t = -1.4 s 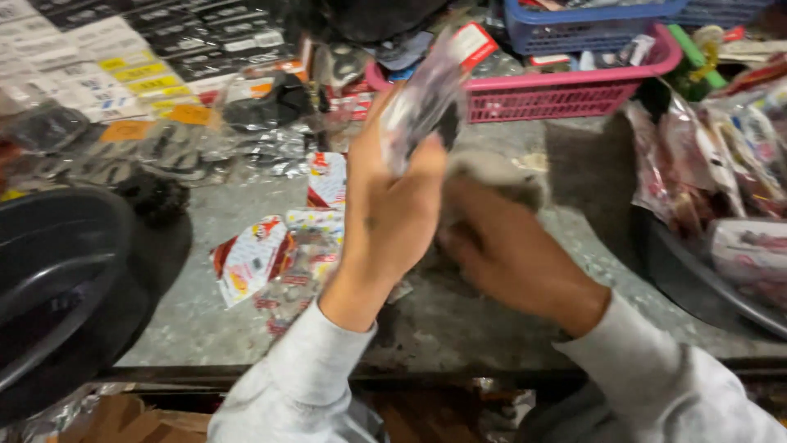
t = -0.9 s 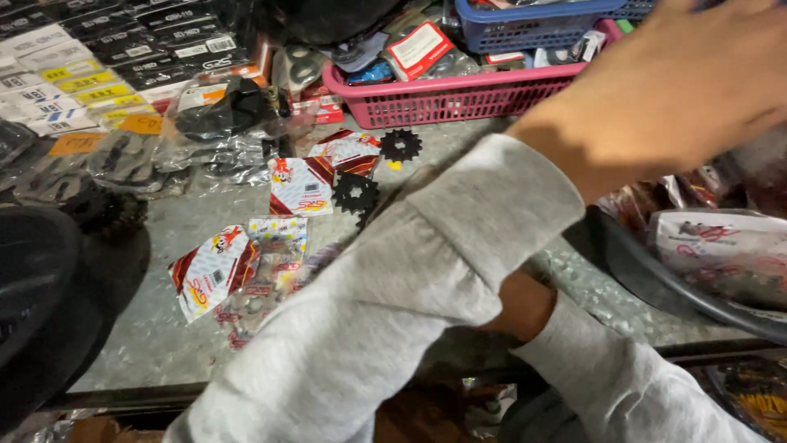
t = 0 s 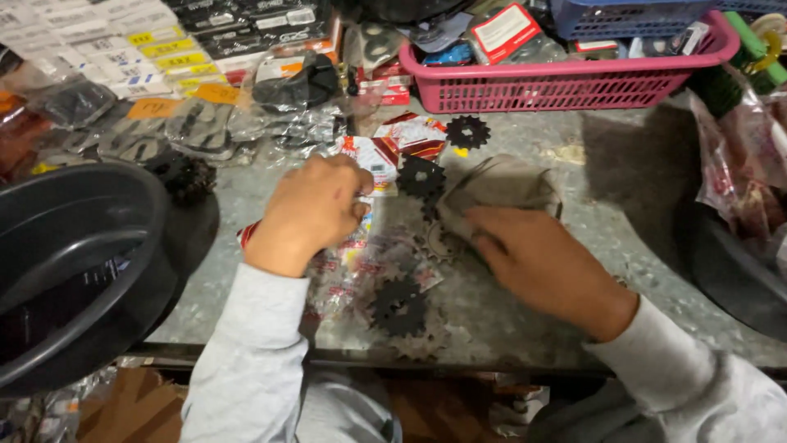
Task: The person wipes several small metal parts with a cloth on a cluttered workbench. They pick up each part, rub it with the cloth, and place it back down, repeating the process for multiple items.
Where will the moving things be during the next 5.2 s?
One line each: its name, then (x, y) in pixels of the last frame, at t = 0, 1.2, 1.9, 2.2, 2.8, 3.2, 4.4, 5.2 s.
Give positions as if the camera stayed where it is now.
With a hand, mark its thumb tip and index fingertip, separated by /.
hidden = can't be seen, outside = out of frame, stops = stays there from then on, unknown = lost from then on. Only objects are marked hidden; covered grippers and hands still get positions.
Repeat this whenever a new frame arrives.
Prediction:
grey-brown wiping cloth: (502, 191) (515, 181) (527, 135) (511, 152) (512, 135) (493, 173) (500, 149) (492, 199)
yellow-dotted MBI sprocket packet: (357, 226) (463, 161) (467, 190) (455, 170) (471, 178) (433, 150) hidden (445, 156)
left hand: (348, 212)/(363, 192) (426, 131)/(443, 143) (444, 144)/(494, 147) (431, 139)/(487, 139) (450, 150)/(499, 158) (401, 133)/(478, 130) (412, 138)/(485, 129) (390, 145)/(454, 112)
right hand: (487, 247)/(467, 220) (528, 182)/(507, 149) (468, 213)/(487, 135) (447, 252)/(455, 179) (465, 218)/(512, 122) (454, 295)/(435, 205) (463, 248)/(467, 141) (429, 296)/(429, 217)

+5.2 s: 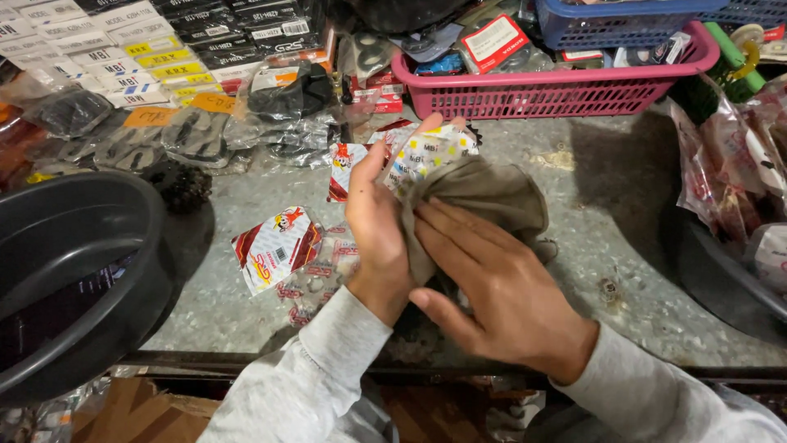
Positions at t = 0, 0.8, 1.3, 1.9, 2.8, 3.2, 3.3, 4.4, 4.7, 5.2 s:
grey-brown wiping cloth: (477, 201) (501, 185) (504, 171) (496, 172) (529, 213) (528, 213) (527, 213) (525, 197) (488, 220) (474, 152)
yellow-dotted MBI sprocket packet: (430, 160) (425, 172) (437, 182) (447, 187) (461, 193) (462, 196) (464, 196) (472, 160) (461, 161) (447, 153)
left hand: (377, 149)/(440, 116) (379, 152)/(442, 114) (390, 159)/(459, 121) (415, 159)/(428, 173) (429, 172)/(458, 135) (436, 175)/(455, 144) (435, 173)/(454, 145) (463, 186)/(474, 170) (441, 171)/(467, 146) (431, 152)/(479, 147)
right hand: (418, 297)/(417, 220) (424, 263)/(473, 171) (442, 246)/(487, 161) (412, 278)/(447, 169) (533, 171)/(507, 164) (507, 192)/(499, 184) (508, 187)/(505, 184) (514, 197)/(511, 168) (481, 230)/(476, 202) (442, 253)/(441, 173)

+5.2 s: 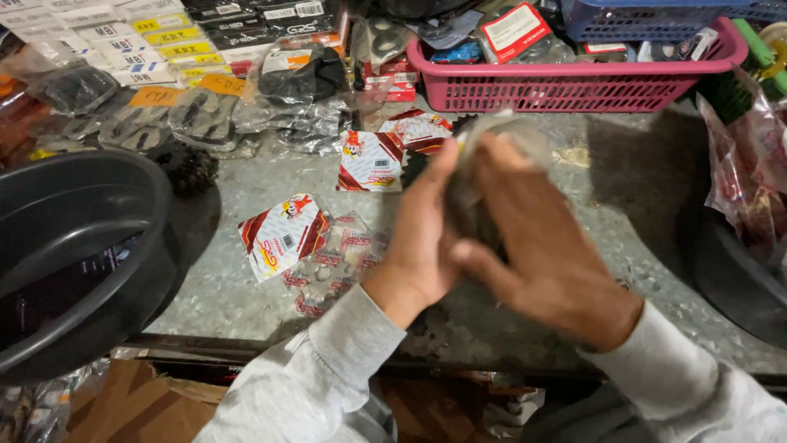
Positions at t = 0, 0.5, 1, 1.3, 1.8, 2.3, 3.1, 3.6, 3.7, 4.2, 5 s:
grey-brown wiping cloth: (498, 148) (508, 148) (509, 143) (501, 161) (510, 156) (501, 150) (509, 166) (495, 194) (497, 194) (468, 191) (495, 195)
yellow-dotted MBI sprocket packet: (467, 148) (461, 148) (462, 136) (457, 140) (450, 146) (442, 151) (460, 161) (455, 145) (462, 143) (458, 139) (476, 146)
left hand: (451, 147)/(500, 143) (451, 154)/(489, 140) (433, 133)/(490, 141) (460, 150)/(525, 152) (430, 130)/(502, 146) (418, 127)/(487, 133) (407, 135)/(484, 116) (401, 134)/(457, 110) (405, 131)/(467, 109) (419, 160)/(436, 111) (408, 134)/(483, 114)
right hand: (462, 250)/(460, 169) (460, 275)/(468, 169) (458, 256)/(469, 156) (480, 252)/(494, 137) (462, 264)/(458, 179) (443, 276)/(455, 174) (462, 235)/(495, 171) (440, 291)/(436, 208) (435, 287)/(438, 193) (449, 277)/(447, 194) (454, 284)/(447, 193)

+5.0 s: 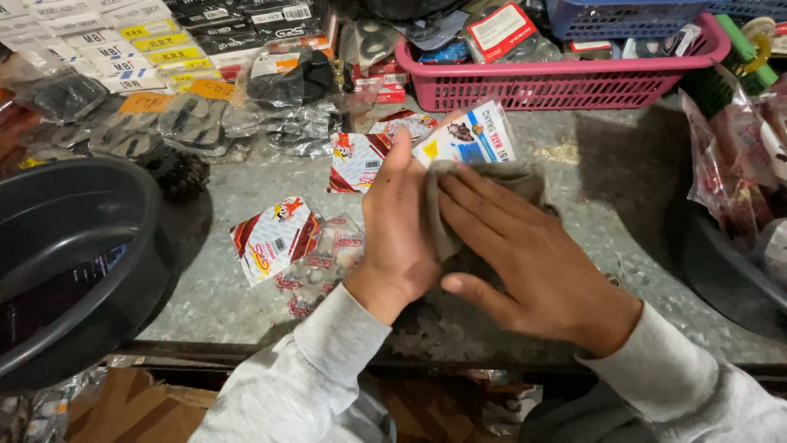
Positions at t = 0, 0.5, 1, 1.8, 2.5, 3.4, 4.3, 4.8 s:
grey-brown wiping cloth: (486, 194) (492, 162) (494, 195) (497, 237) (485, 240) (527, 208) (568, 171) (482, 201)
yellow-dotted MBI sprocket packet: (467, 145) (456, 170) (653, 107) outside hidden hidden hidden hidden
clear red-printed sprocket bag: (320, 266) (320, 266) (320, 266) (342, 266) (361, 265) (441, 175) (454, 193) (441, 156)
left hand: (399, 135)/(474, 114) (482, 189)/(488, 135) (629, 124)/(670, 27) (518, 206)/(517, 184) (350, 265)/(375, 246) (391, 163)/(395, 160) (430, 166)/(458, 144) (384, 148)/(460, 141)
right hand: (446, 283)/(439, 193) (492, 220)/(498, 140) (495, 238)/(495, 211) (490, 263)/(488, 204) (506, 241)/(482, 198) (565, 195)/(551, 185) (611, 138)/(590, 124) (431, 287)/(419, 205)

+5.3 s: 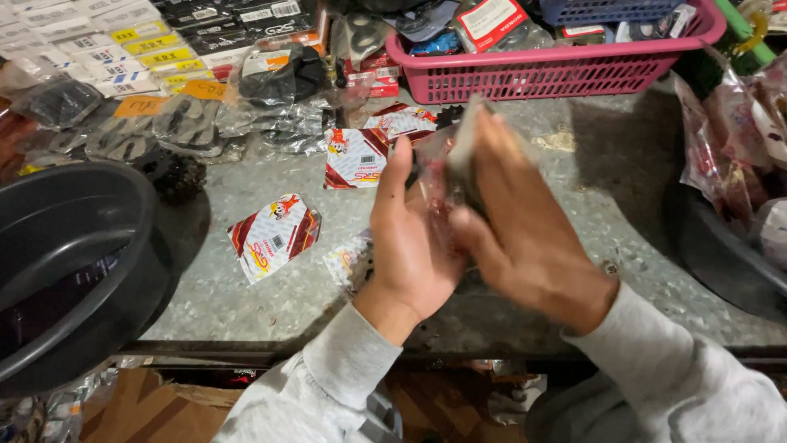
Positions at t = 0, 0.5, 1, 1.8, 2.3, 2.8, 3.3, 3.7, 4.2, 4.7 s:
grey-brown wiping cloth: (473, 148) (471, 170) (481, 162) (488, 155) (464, 214) (459, 189) (467, 189) (476, 166) (475, 172) (482, 166)
clear red-printed sprocket bag: (440, 182) (423, 154) (422, 165) (434, 174) (400, 141) (398, 159) (407, 142) (444, 191) hidden hidden
left hand: (400, 147)/(474, 145) (387, 145)/(469, 125) (385, 149)/(450, 147) (385, 145)/(475, 121) (322, 142)/(396, 110) (340, 139)/(405, 111) (382, 168)/(353, 132) (426, 163)/(491, 146) (380, 156)/(435, 164) (409, 158)/(490, 150)
right hand: (457, 217)/(471, 126) (439, 265)/(423, 168) (440, 254)/(444, 151) (448, 216)/(480, 118) (406, 322)/(391, 221) (439, 253)/(451, 157) (422, 306)/(405, 201) (456, 230)/(475, 134) (433, 286)/(421, 178) (450, 272)/(460, 153)

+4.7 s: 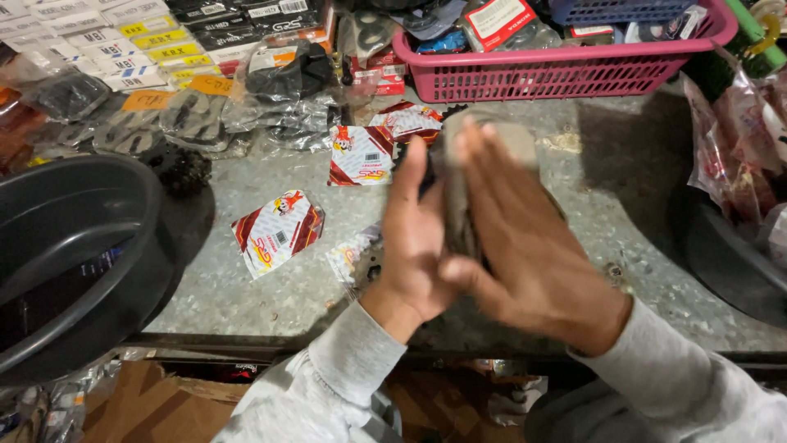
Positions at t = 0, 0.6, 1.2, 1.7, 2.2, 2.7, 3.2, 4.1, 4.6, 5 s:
grey-brown wiping cloth: (486, 160) (461, 174) (468, 190) (494, 173) (474, 189) (471, 189) (521, 224) (546, 185) (484, 167) (479, 175)
clear red-printed sprocket bag: hidden (412, 165) (399, 132) (412, 154) (426, 177) (447, 177) (474, 185) (491, 151) (422, 198) (410, 147)
left hand: (411, 151)/(494, 145) (336, 136)/(431, 99) (310, 134)/(402, 83) (424, 167)/(480, 148) (383, 148)/(461, 114) (447, 159)/(490, 126) (483, 211)/(522, 146) (454, 167)/(477, 145) (404, 151)/(471, 151) (327, 126)/(423, 96)
right hand: (452, 267)/(463, 146) (449, 240)/(465, 132) (424, 318)/(414, 195) (442, 304)/(449, 169) (466, 258)/(481, 148) (452, 272)/(461, 164) (541, 181)/(510, 160) (535, 192)/(548, 157) (434, 271)/(438, 165) (427, 275)/(444, 163)

